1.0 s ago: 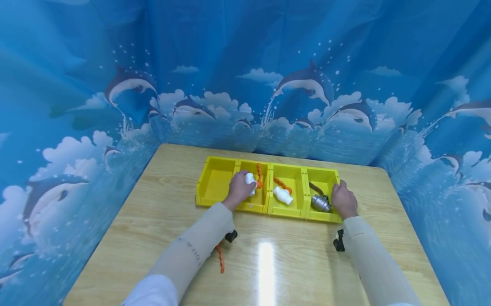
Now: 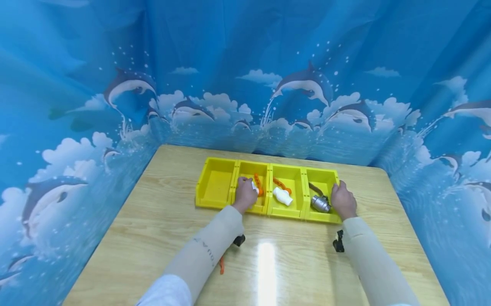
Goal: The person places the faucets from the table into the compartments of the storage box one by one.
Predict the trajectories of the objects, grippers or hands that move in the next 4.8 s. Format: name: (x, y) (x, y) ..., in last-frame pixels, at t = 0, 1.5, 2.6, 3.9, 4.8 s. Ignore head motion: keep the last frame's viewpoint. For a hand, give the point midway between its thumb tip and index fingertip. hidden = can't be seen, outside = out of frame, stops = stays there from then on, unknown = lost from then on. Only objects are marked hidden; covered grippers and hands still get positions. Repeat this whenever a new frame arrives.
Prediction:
left hand: (252, 185) (254, 184) (260, 175) (204, 176) (205, 214)

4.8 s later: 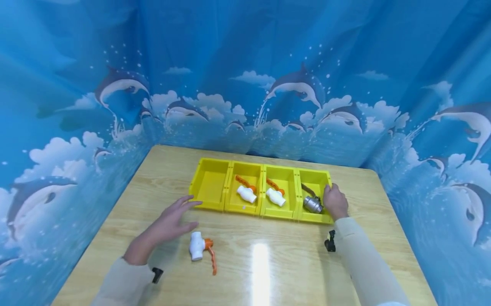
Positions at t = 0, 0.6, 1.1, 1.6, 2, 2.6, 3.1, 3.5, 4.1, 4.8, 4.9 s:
white faucet with orange handle: (200, 246) (200, 246) (204, 245) (207, 245) (206, 245) (205, 245) (205, 247) (207, 245) (208, 241) (206, 227) (206, 222)
left hand: (198, 214) (207, 244) (209, 249) (206, 251) (206, 252) (206, 252) (207, 254) (206, 253) (205, 246) (205, 231) (204, 227)

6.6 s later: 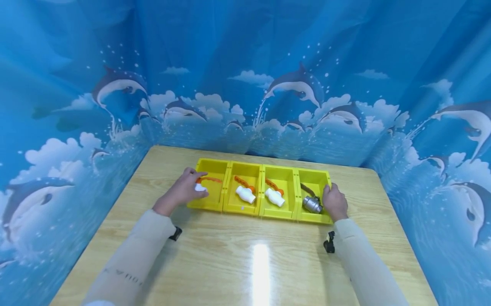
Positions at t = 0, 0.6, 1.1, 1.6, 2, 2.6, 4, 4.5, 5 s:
white faucet with orange handle: (201, 184) (197, 177) (197, 174) (198, 179) (201, 178) (204, 180) (206, 178) (205, 174) (210, 175)
left hand: (207, 183) (203, 175) (201, 173) (203, 173) (203, 172) (206, 173) (210, 172) (210, 173) (215, 173)

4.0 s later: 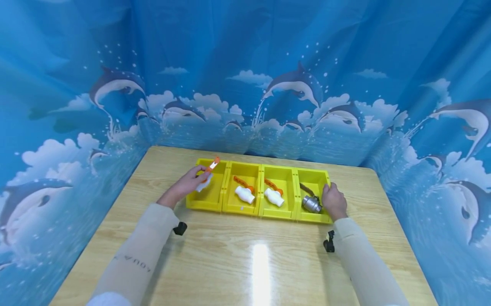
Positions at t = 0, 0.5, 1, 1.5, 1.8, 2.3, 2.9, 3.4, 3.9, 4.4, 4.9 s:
white faucet with orange handle: (205, 178) (204, 174) (209, 175) (212, 176) (213, 178) (212, 180) (212, 183) (212, 181) (215, 188) stops
left hand: (209, 172) (209, 174) (214, 173) (216, 175) (216, 178) (213, 181) (208, 174) (214, 178) (216, 179) (216, 183) (214, 185)

